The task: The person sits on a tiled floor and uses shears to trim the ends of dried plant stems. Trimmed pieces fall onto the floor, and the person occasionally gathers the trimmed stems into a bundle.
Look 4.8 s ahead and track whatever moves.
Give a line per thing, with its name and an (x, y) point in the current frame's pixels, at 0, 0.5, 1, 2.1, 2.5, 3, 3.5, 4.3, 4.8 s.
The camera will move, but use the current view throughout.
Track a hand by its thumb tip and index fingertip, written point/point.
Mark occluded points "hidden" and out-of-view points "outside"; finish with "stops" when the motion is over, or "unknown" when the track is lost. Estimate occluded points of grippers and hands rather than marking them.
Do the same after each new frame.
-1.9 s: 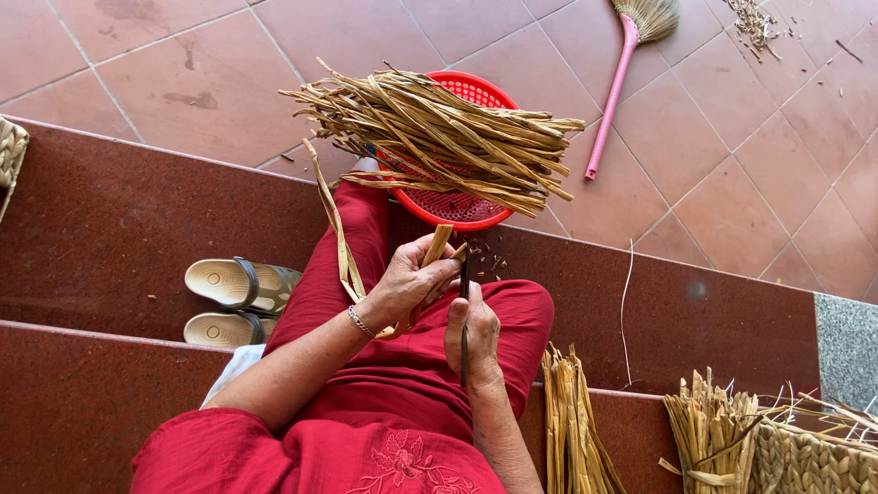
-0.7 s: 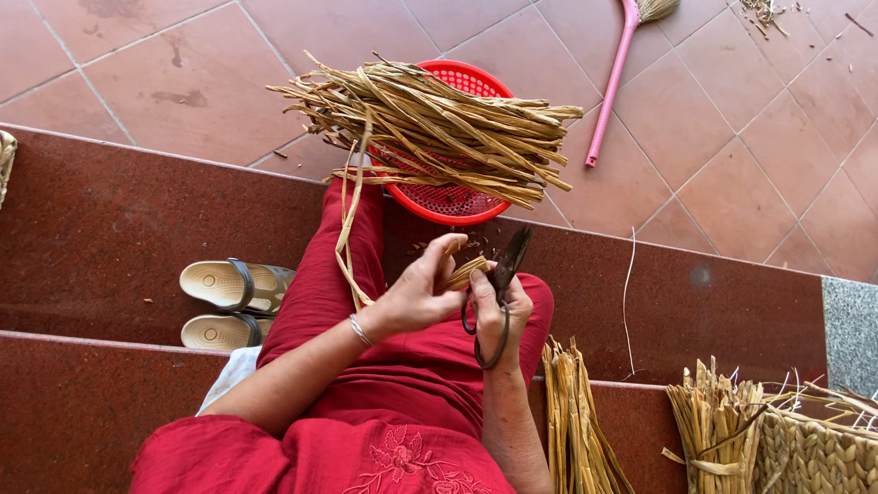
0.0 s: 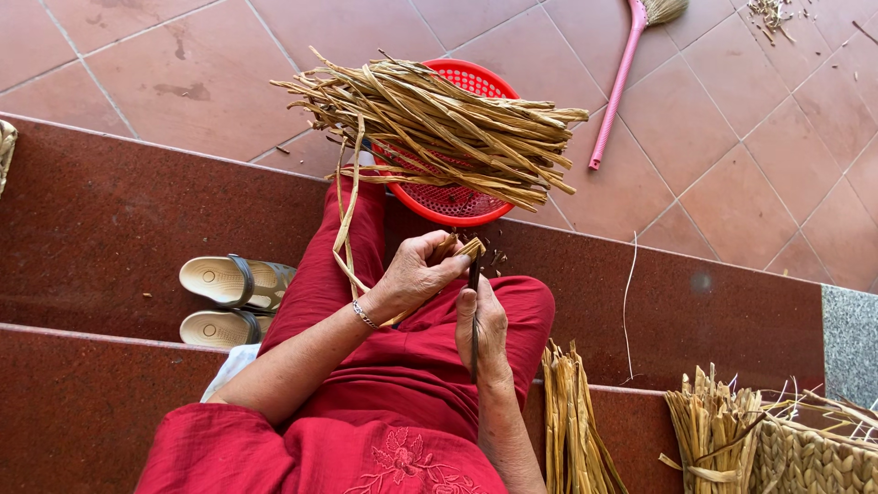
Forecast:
black metal shears: (475, 305) (471, 302) (478, 295) (481, 286) (497, 280) (488, 291) (484, 296) (494, 294) (492, 293)
small bunch of dried stems: (381, 309) (379, 308) (375, 310) (391, 227) (413, 243) (385, 261) (389, 270) (413, 241) (396, 233)
left hand: (467, 258)/(468, 259) (465, 259)/(467, 261) (462, 265)/(460, 271) (503, 201)/(508, 195) (506, 211)/(501, 218) (487, 251)/(484, 247) (482, 256)/(480, 254) (468, 190)/(465, 193) (486, 195)/(488, 189)
right hand: (468, 292)/(465, 275) (468, 293)/(455, 289) (484, 287)/(456, 286) (502, 278)/(463, 277) (508, 263)/(484, 259) (487, 272)/(481, 261) (487, 279)/(469, 276) (520, 280)/(479, 284) (515, 281)/(476, 285)

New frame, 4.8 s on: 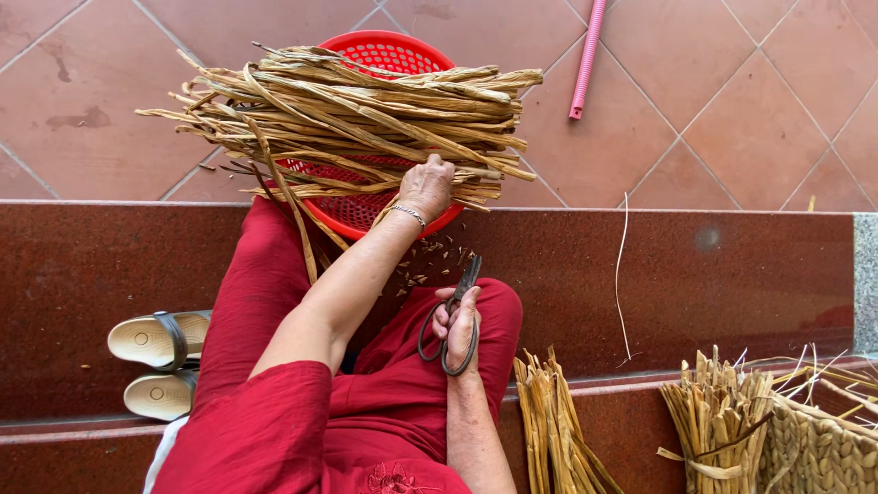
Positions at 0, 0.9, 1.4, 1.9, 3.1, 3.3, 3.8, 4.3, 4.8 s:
black metal shears: (457, 305) (439, 320) (437, 314) (467, 306) (435, 325) (435, 327) (439, 319) (447, 309) (452, 303)
small bunch of dried stems: (350, 244) (343, 302) (344, 301) (363, 266) (341, 315) (334, 315) (329, 308) (348, 251) (370, 251)
left hand: (445, 183)/(447, 174) (435, 272)/(434, 274) (432, 277)/(433, 279) (446, 205)/(438, 200) (425, 272)/(420, 278) (420, 280)/(415, 289) (393, 266)/(400, 280) (443, 215)/(436, 208) (466, 201)/(467, 194)
right hand: (480, 290)/(440, 297) (435, 309)/(423, 293) (435, 312)/(423, 297) (497, 290)/(451, 294) (425, 313)/(428, 289) (425, 318)/(429, 296) (456, 309)/(419, 299) (459, 287)/(433, 285) (462, 287)/(435, 285)

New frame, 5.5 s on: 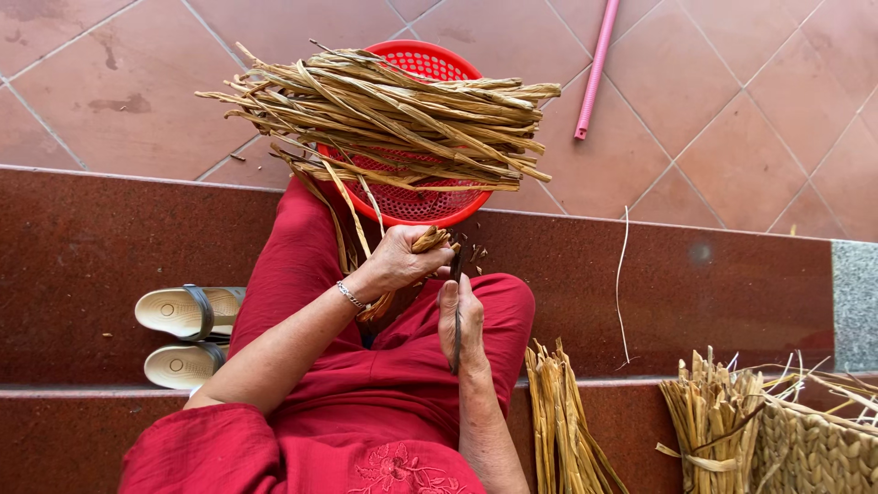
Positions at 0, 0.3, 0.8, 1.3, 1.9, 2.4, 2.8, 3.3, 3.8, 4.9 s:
black metal shears: (456, 299) (452, 304) (448, 302) (452, 297) (476, 293) (478, 295) (488, 288) (461, 307) (454, 318) (475, 301)
small bunch of dried stems: (370, 261) (365, 265) (363, 266) (368, 266) (380, 233) (403, 236) (396, 240) (373, 261) (370, 266) (99, 237)
left hand: (451, 251)/(451, 252) (447, 257)/(446, 260) (445, 258)/(447, 261) (445, 261)/(446, 263) (479, 213)/(467, 190) (494, 202)/(499, 199) (494, 227)/(485, 226) (455, 259)/(457, 260) (451, 269)/(451, 273) outside/(20, 205)
right hand: (450, 280)/(441, 269) (448, 291)/(437, 281) (447, 295)/(437, 278) (453, 289)/(437, 290) (483, 270)/(460, 273) (478, 277)/(462, 276) (492, 270)/(473, 263) (453, 296)/(453, 273) (449, 305)/(442, 296) (504, 283)/(461, 289)

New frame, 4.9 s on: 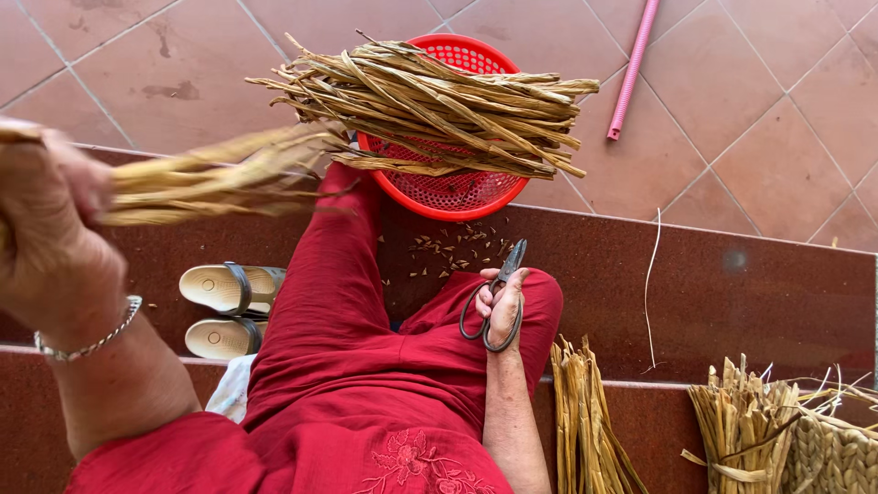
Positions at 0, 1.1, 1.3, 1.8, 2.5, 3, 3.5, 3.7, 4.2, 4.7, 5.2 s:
black metal shears: (499, 288) (502, 285) (504, 284) (503, 278) (517, 286) (528, 288) (521, 290) (523, 288) (492, 296) (485, 297) (482, 297)
small bunch of dried stems: (171, 185) (413, 184) (416, 179) (396, 228) (396, 253) (393, 255) (391, 257) stops
left hand: (86, 153)/(108, 150) (516, 175)/(521, 171) (520, 179)/(517, 175) (492, 224)/(493, 219) (479, 272)/(479, 262) (479, 264)/(486, 264) (478, 263)/(477, 259) (479, 272)/(480, 260) (472, 241)/(473, 246) (475, 246)/(471, 255) (476, 252)/(469, 261)
right hand: (529, 272)/(485, 277) (524, 271)/(484, 275) (526, 273)/(485, 275) (499, 262)/(490, 249) (494, 270)/(494, 264) (499, 274)/(501, 262) (489, 274)/(498, 268) (498, 270)/(501, 268) (475, 283)/(474, 257) (475, 287)/(476, 265) (480, 291)/(470, 283)

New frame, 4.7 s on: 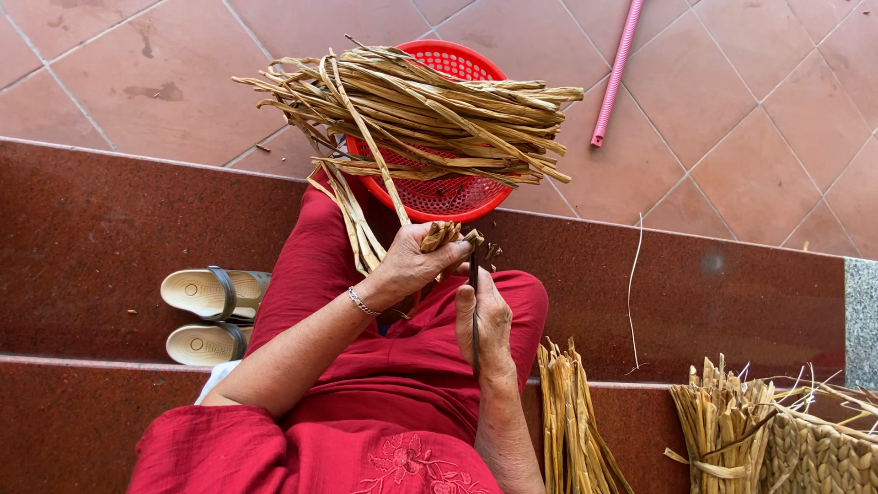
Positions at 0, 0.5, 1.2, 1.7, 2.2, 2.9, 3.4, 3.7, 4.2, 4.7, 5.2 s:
black metal shears: (475, 295) (472, 296) (493, 291) (491, 293) (490, 286) (492, 283) (481, 281) (475, 286) (478, 287) (500, 291) (497, 288)
small bunch of dried stems: (376, 252) (376, 253) (366, 241) (254, 133) (390, 177) (400, 188) (385, 227) (380, 232) (381, 234) (373, 188) (399, 190)
left hand: (464, 246)/(461, 255) (466, 252)/(459, 261) (442, 238)/(445, 243) (295, 161)/(247, 134) (471, 182)/(471, 180) (493, 189)/(480, 192) (473, 237)/(473, 239) (470, 240)/(467, 243) (469, 252)/(460, 257) (443, 182)/(444, 183) (496, 189)/(496, 186)
right hand: (465, 285)/(465, 265) (470, 290)/(459, 283) (511, 280)/(474, 273) (513, 277)/(474, 281) (509, 273)/(473, 278) (505, 268)/(473, 272) (477, 261)/(464, 261) (473, 270)/(461, 264) (478, 277)/(463, 276) (528, 278)/(485, 281) (522, 275)/(480, 279)

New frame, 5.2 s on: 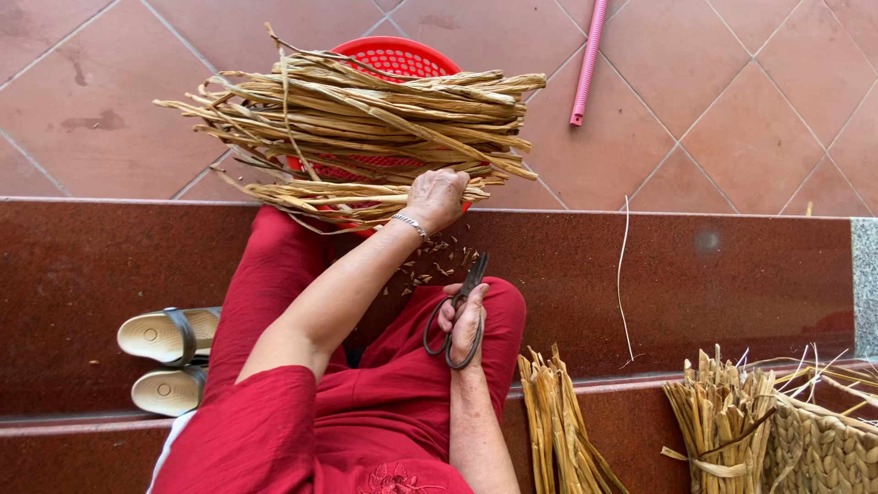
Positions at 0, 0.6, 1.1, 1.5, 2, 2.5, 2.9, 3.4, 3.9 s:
black metal shears: (464, 301) (463, 301) (434, 291) (424, 293) (428, 287) (440, 298) (439, 295) (442, 293) (450, 296)
small bunch of dried stems: (354, 203) (354, 207) (329, 241) (326, 244) (321, 254) (287, 300) (209, 348) (11, 411) outside
left hand: (458, 192)/(458, 189) (462, 199)/(458, 191) (424, 241)/(421, 238) (418, 244)/(409, 241) (417, 258)/(418, 246) (377, 351)/(370, 337) (277, 414)/(261, 385) outside outside
right hand: (488, 286)/(447, 292) (481, 286)/(445, 291) (426, 274)/(418, 269) (414, 277)/(413, 270) (426, 283)/(413, 282) (450, 277)/(425, 286) (445, 272)/(423, 285) (444, 275)/(426, 286) (437, 282)/(430, 285)

